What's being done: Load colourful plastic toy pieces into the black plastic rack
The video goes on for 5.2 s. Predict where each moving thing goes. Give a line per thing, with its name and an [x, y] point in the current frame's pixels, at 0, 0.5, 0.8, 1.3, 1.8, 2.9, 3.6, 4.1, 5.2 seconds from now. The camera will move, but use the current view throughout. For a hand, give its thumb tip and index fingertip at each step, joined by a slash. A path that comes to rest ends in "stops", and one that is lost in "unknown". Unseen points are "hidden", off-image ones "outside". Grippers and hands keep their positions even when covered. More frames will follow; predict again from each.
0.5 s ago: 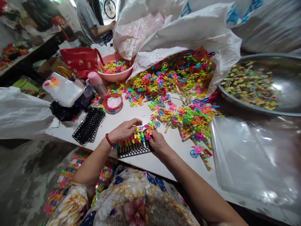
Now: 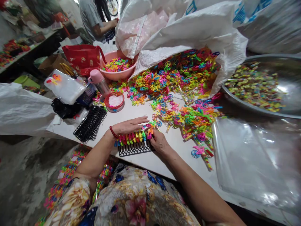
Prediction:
black plastic rack: [136, 146] [136, 146] [135, 146] [136, 146] [135, 147] [139, 146] [133, 144] [129, 146] [125, 140]
bunch of pink and orange plastic toys: [151, 129] [151, 130] [150, 130] [149, 130] [148, 135] hidden hidden hidden [142, 143]
left hand: [143, 128]/[150, 124] [146, 129]/[147, 128] [145, 129]/[147, 128] [145, 130]/[149, 126] [147, 133]/[154, 131] [144, 136]/[146, 128] [137, 141]/[138, 129] [135, 145]/[137, 127] [148, 147]/[144, 141]
right hand: [149, 134]/[147, 136] [148, 134]/[149, 137] [150, 135]/[147, 136] [148, 136]/[144, 136] [147, 135]/[143, 135] [154, 134]/[152, 133] [147, 135]/[146, 135] [138, 137]/[137, 138] [145, 150]/[143, 151]

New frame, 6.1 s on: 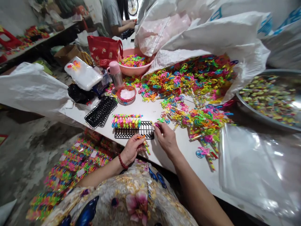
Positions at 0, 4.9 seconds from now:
bunch of pink and orange plastic toys: [143, 142] [153, 154]
left hand: [146, 138]/[144, 139] [156, 145]/[153, 148]
right hand: [154, 127]/[152, 125] [154, 147]/[152, 146]

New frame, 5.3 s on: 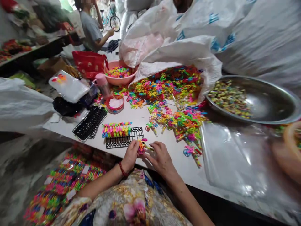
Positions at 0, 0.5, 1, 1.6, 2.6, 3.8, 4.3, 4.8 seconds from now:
bunch of pink and orange plastic toys: [143, 147] [142, 146] [144, 145] [153, 149] [136, 128] hidden hidden hidden
red and green plastic toy: [152, 127] [152, 127] [152, 127] [152, 127] [152, 127] [151, 127] [151, 124] [140, 128]
left hand: [141, 141]/[140, 145] [139, 142]/[141, 146] [143, 146]/[145, 145] [145, 142]/[150, 141] [128, 125]/[134, 119] [135, 132]/[139, 127] [135, 129]/[141, 123] [136, 127]/[142, 116]
right hand: [147, 151]/[149, 144] [147, 148]/[146, 147] [146, 148]/[143, 145] [149, 154]/[146, 154] [133, 129]/[133, 130] [155, 131]/[154, 133] [147, 128]/[146, 127] [138, 130]/[136, 131]

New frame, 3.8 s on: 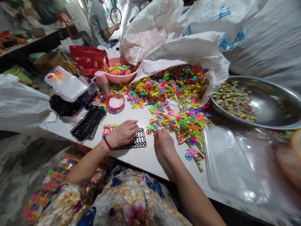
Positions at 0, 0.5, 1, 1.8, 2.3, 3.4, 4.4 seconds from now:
red and green plastic toy: [152, 129] [153, 126] [141, 130] hidden hidden hidden hidden
yellow and red plastic toy: hidden hidden hidden hidden [168, 125] [167, 121] [152, 128]
left hand: [137, 134]/[141, 130] [136, 132]/[143, 125] [137, 130]/[144, 118] [139, 133]/[143, 123] [138, 133]/[144, 124] [140, 135]/[145, 125] [145, 138]/[152, 123]
right hand: [156, 134]/[156, 135] [149, 131]/[148, 130] [139, 132]/[137, 133] [139, 131]/[136, 127] [147, 125]/[145, 124] [164, 122]/[167, 121] [148, 129]/[147, 127]

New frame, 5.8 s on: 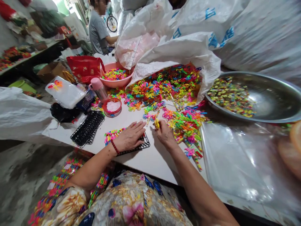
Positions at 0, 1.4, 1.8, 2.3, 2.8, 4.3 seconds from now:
black plastic rack: [131, 144] [135, 142] [134, 142] [133, 140] [133, 138] [137, 135]
green, yellow and pink plastic toy: hidden [167, 128] [160, 138] [130, 148] [127, 150] [127, 149]
left hand: [142, 142]/[147, 131] [149, 138]/[150, 121] [132, 133]/[135, 120] [119, 143]/[118, 128] [117, 140]/[119, 127] [118, 145]/[121, 142]
right hand: [155, 125]/[154, 124] [175, 131]/[174, 128] [156, 140]/[156, 139] [129, 151]/[127, 150] [124, 152]/[124, 154] [125, 150]/[121, 150]

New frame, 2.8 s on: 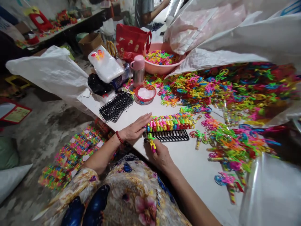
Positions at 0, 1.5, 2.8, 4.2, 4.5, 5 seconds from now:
black plastic rack: [166, 134] [170, 133] [173, 135] [173, 134] [173, 134] [170, 134]
green and red plastic toy: [199, 138] [199, 138] [199, 146] [153, 143] hidden hidden
left hand: [146, 129]/[154, 118] [144, 135]/[149, 133] [154, 145]/[159, 141] [154, 144]/[160, 132] [158, 148]/[167, 142] [152, 143]/[163, 137]
right hand: [149, 144]/[147, 145] [148, 142]/[144, 140] [194, 149]/[193, 146] [151, 142]/[148, 139] [201, 144]/[205, 144] [218, 150]/[220, 152]

